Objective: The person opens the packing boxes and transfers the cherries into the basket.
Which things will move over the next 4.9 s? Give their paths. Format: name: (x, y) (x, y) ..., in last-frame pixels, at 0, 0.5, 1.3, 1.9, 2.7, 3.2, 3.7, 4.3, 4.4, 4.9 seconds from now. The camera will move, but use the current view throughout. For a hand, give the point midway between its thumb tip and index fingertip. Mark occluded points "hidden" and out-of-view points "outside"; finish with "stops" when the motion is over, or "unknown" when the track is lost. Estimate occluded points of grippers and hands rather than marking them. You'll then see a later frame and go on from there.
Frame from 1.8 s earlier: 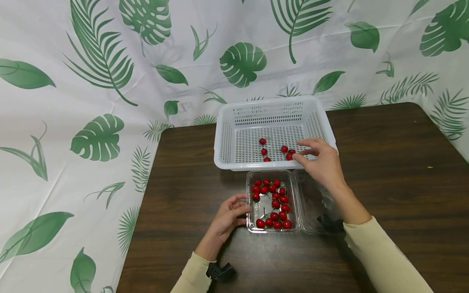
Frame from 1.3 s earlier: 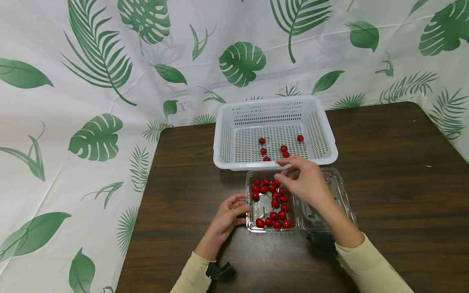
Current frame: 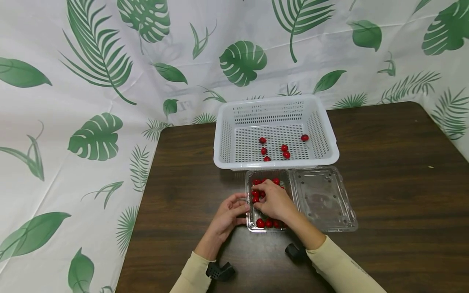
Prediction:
pair of red cherries: (256, 196) (255, 198) (261, 192) (273, 175) (292, 153) (294, 152) hidden hidden hidden hidden
right hand: (254, 196) (254, 199) (259, 193) (272, 176) (291, 153) (293, 152) (292, 154) (260, 211) stops

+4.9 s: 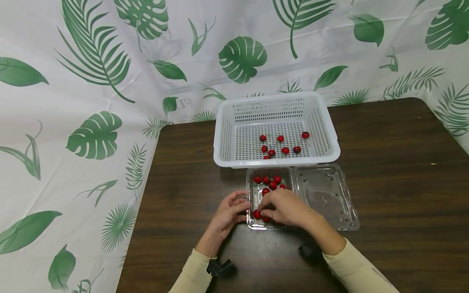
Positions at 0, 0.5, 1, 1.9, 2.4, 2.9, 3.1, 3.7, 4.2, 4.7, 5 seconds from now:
red cherry: (266, 219) (268, 210) (269, 191) (292, 151) (285, 154) (277, 156) stops
right hand: (262, 213) (264, 204) (273, 182) (300, 145) (298, 149) (285, 166) (273, 187) (266, 209) (265, 208) stops

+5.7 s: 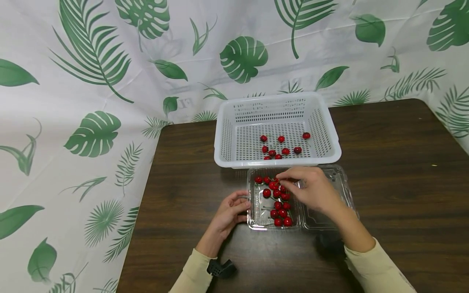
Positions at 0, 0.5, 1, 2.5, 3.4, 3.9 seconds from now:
red cherry: (273, 186) (293, 154) (296, 153) hidden hidden hidden
right hand: (282, 181) (304, 151) (307, 150) (302, 154) (272, 204) (275, 210)

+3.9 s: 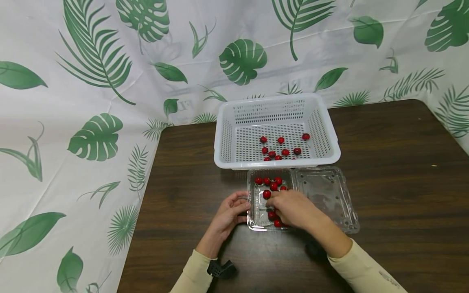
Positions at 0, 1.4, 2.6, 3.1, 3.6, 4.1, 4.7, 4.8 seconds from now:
red cherry: hidden (275, 202) (299, 156) (307, 150) (308, 151) (304, 152) (290, 158) (290, 158)
right hand: (274, 211) (271, 203) (296, 159) (306, 149) (307, 149) (307, 148) (303, 150) (299, 152)

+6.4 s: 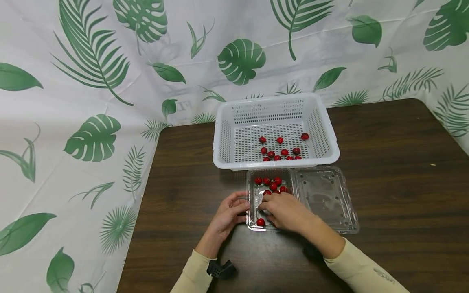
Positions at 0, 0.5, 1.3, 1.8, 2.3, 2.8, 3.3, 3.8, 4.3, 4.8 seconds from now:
red cherry: hidden hidden (277, 217) (275, 215) (270, 202) (270, 173) (294, 149) (297, 150) (298, 152) (299, 154)
right hand: (266, 215) (269, 218) (282, 219) (273, 216) (267, 204) (271, 175) (293, 151) (298, 151) (299, 152) (292, 156)

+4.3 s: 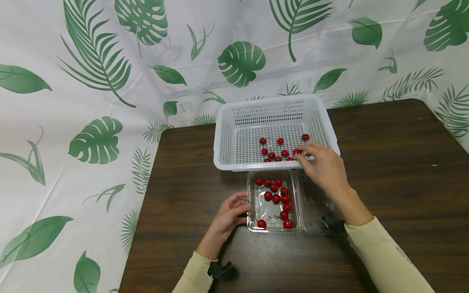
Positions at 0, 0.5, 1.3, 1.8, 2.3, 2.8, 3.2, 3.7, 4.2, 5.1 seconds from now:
red cherry: (268, 196) (268, 196) (268, 196) (267, 197) (267, 200) (266, 200) (264, 200) (263, 195) (270, 179) (300, 147)
right hand: (299, 153) (292, 157) (267, 194) (268, 198) (268, 202) (266, 203) (264, 201) (263, 197) (267, 181) (300, 147)

